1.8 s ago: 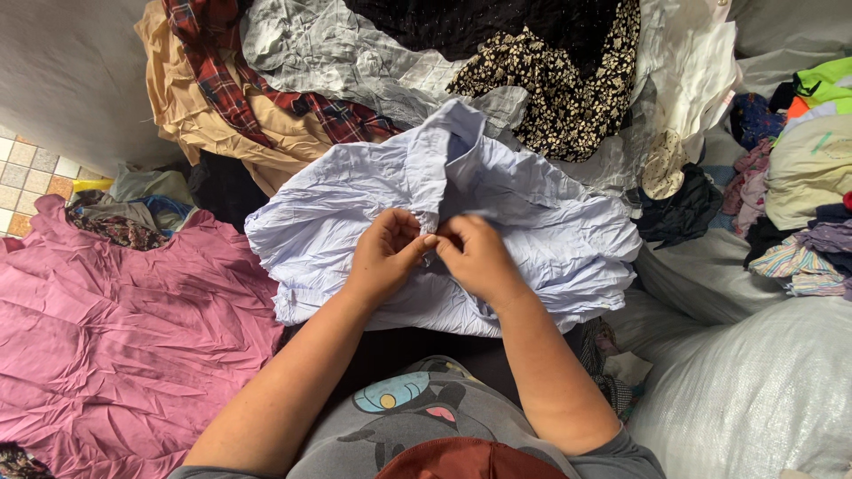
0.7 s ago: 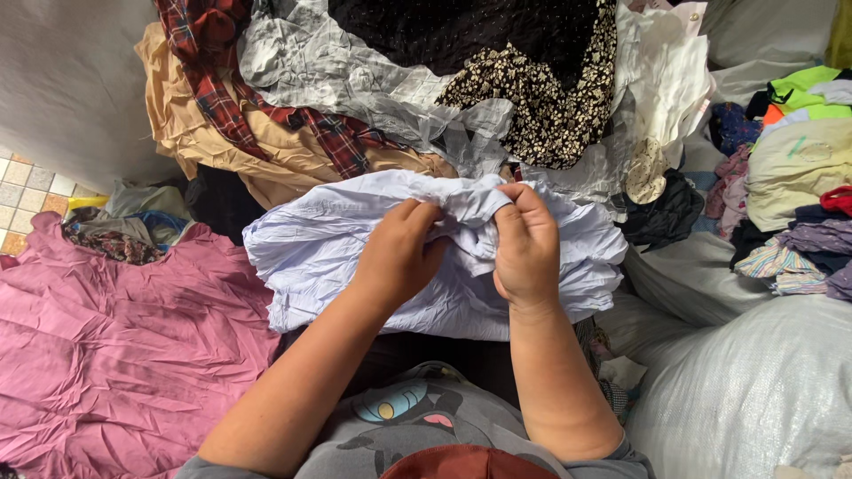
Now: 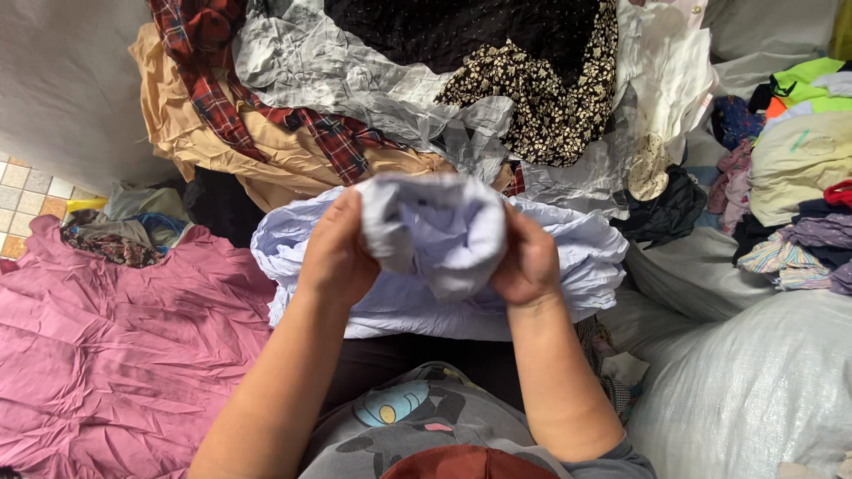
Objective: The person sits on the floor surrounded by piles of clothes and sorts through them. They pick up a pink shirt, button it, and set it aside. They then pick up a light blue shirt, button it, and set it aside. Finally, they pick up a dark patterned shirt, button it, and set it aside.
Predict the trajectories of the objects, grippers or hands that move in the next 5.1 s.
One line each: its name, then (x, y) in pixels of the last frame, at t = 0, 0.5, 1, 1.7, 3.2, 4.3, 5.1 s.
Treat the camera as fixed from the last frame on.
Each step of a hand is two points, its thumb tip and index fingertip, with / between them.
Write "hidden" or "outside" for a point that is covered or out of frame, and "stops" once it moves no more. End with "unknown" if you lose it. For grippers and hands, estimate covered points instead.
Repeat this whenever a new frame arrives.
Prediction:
light blue button-up shirt: (437, 263) (428, 228) (599, 205) (554, 56) (446, 171) (419, 196) (431, 171)
left hand: (363, 198)/(390, 194) (359, 179)/(334, 110) unknown
right hand: (499, 220)/(472, 201) (514, 211)/(511, 162) outside unknown

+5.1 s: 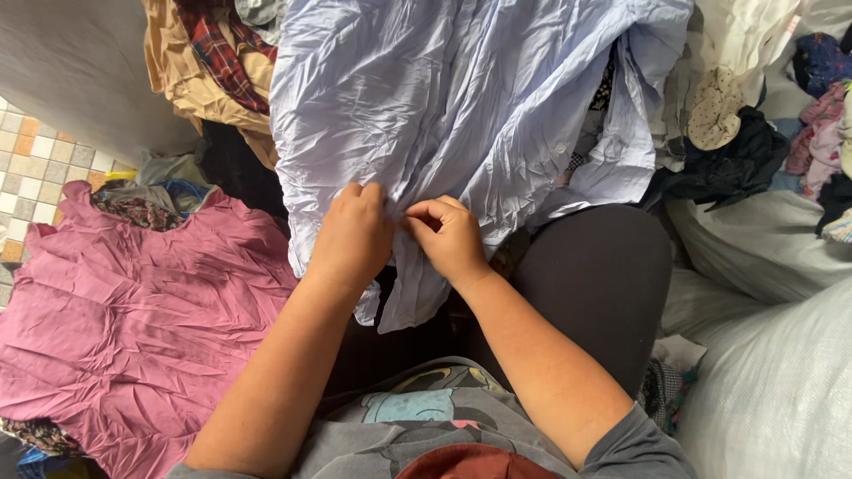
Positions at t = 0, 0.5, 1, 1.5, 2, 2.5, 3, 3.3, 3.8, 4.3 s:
left hand: (390, 232)/(375, 212) (376, 216)/(386, 218) (391, 224)/(393, 217) (402, 236)/(402, 230) (403, 242)/(399, 237) (407, 245)/(409, 236) (405, 246)/(407, 239) (413, 248)/(406, 240) (413, 243)/(407, 237) (418, 212)/(403, 181)
right hand: (410, 224)/(408, 219) (430, 217)/(432, 222) (416, 222)/(417, 220) (423, 220)/(428, 220) (425, 225)/(429, 224) (417, 240)/(419, 239) (416, 241)/(417, 245) (414, 238)/(412, 248) (421, 236)/(413, 242) (406, 256)/(413, 255)

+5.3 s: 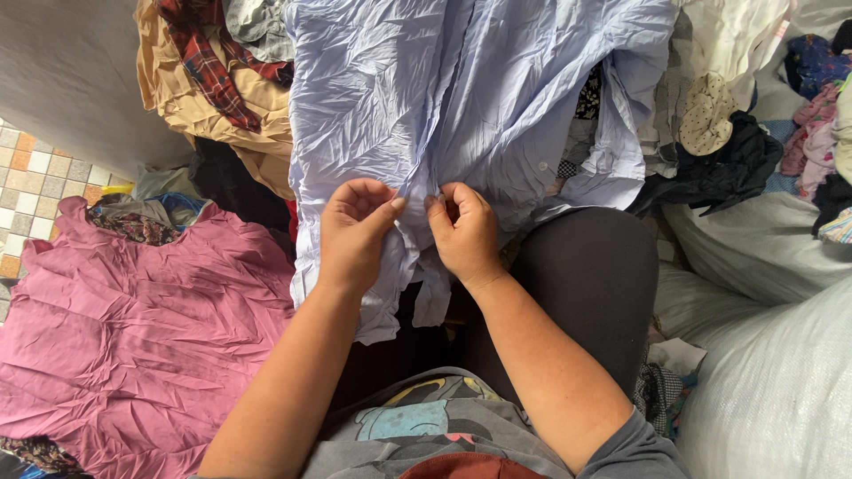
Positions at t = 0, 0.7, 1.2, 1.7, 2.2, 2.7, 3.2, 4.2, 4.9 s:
left hand: (402, 205)/(384, 194) (428, 228)/(417, 220) (425, 235)/(418, 223) (413, 213)/(410, 209) (429, 223)/(432, 213) (433, 221)/(421, 208) (432, 225)/(432, 218) (430, 198)/(420, 173) (414, 170)/(411, 167)
right hand: (429, 204)/(436, 208) (431, 207)/(432, 212) (439, 198)/(440, 207) (434, 209)/(445, 207) (433, 209)/(439, 215) (439, 215)/(434, 219) (442, 212)/(433, 215) (428, 236)/(431, 233) (437, 157)/(432, 171)

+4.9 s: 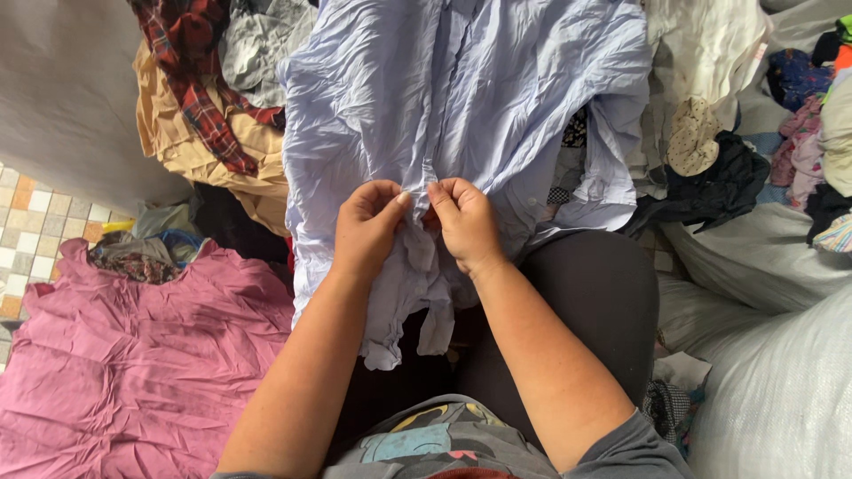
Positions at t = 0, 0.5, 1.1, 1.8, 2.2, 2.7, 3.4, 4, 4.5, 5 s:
left hand: (408, 201)/(405, 197) (414, 203)/(416, 202) (407, 211)/(405, 205) (412, 210)/(406, 204) (410, 206)/(410, 196) (414, 205)/(413, 195) (408, 206)/(404, 205) (411, 212)/(402, 208) (414, 212)/(411, 209) (420, 215)/(420, 211)
right hand: (430, 187)/(426, 200) (411, 205)/(417, 210) (447, 197)/(446, 193) (434, 197)/(439, 199) (445, 203)/(452, 205) (427, 204)/(427, 205) (451, 198)/(451, 192) (425, 207)/(430, 211) (443, 210)/(446, 214) (433, 216)/(436, 224)

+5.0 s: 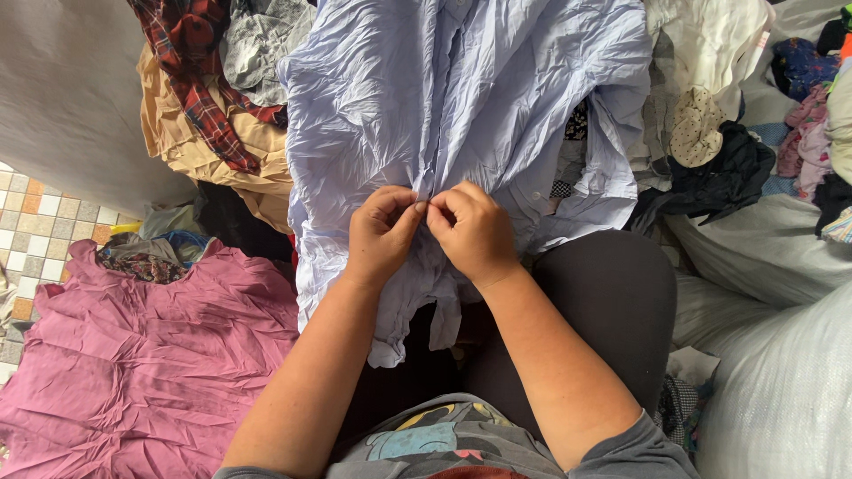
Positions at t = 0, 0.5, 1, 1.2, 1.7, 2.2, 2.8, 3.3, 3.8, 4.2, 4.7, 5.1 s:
light blue button-up shirt: (437, 153) (436, 152) (437, 152) (437, 150) (448, 131) (444, 117) (440, 119) stops
left hand: (422, 211)/(421, 207) (418, 208)/(422, 200) (433, 217)/(424, 205) (430, 210)/(425, 203) (433, 164)/(426, 147) (425, 158)/(420, 149) (426, 157)/(416, 147) (423, 154)/(420, 153) (418, 159)/(417, 156) (422, 163)/(421, 159) (429, 158)/(430, 155) (421, 154)/(426, 149)
right hand: (434, 211)/(438, 219) (434, 202)/(434, 209) (442, 204)/(434, 212) (439, 205)/(434, 214) (441, 220)/(446, 217) (446, 152)/(443, 145) (440, 141)/(445, 146) (436, 156)/(433, 160) (454, 149)/(450, 144) (453, 153)/(451, 147) (432, 153)/(436, 158) (442, 154)/(444, 164)

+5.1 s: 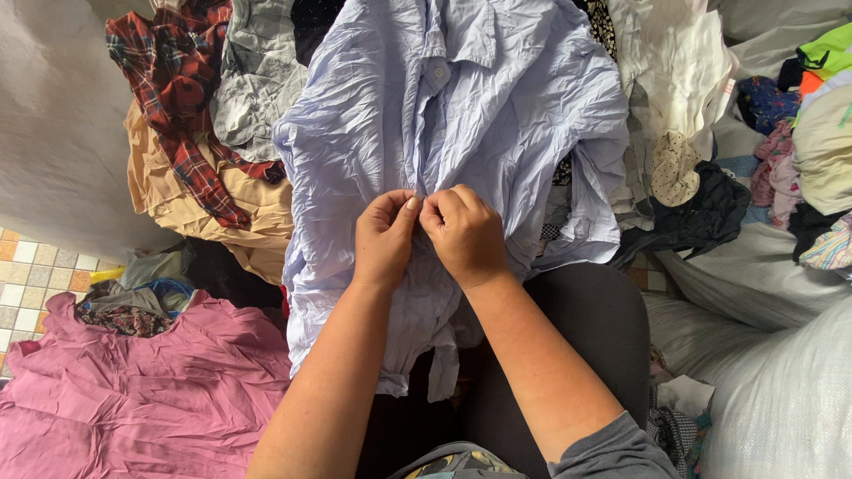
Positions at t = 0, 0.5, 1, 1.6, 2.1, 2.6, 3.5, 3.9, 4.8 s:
left hand: (413, 206)/(417, 200) (418, 204)/(418, 200) (432, 216)/(419, 209) (435, 213)/(425, 203) (437, 218)/(426, 208) (439, 217)/(428, 207) (424, 209)/(417, 200) (425, 204)/(421, 204) (425, 220)/(418, 197)
right hand: (434, 206)/(436, 216) (430, 205)/(429, 209) (428, 207)/(429, 214) (437, 201)/(432, 211) (434, 202)/(433, 212) (442, 206)/(433, 213) (434, 208)/(433, 220) (428, 222)/(435, 221) (441, 183)/(448, 177)

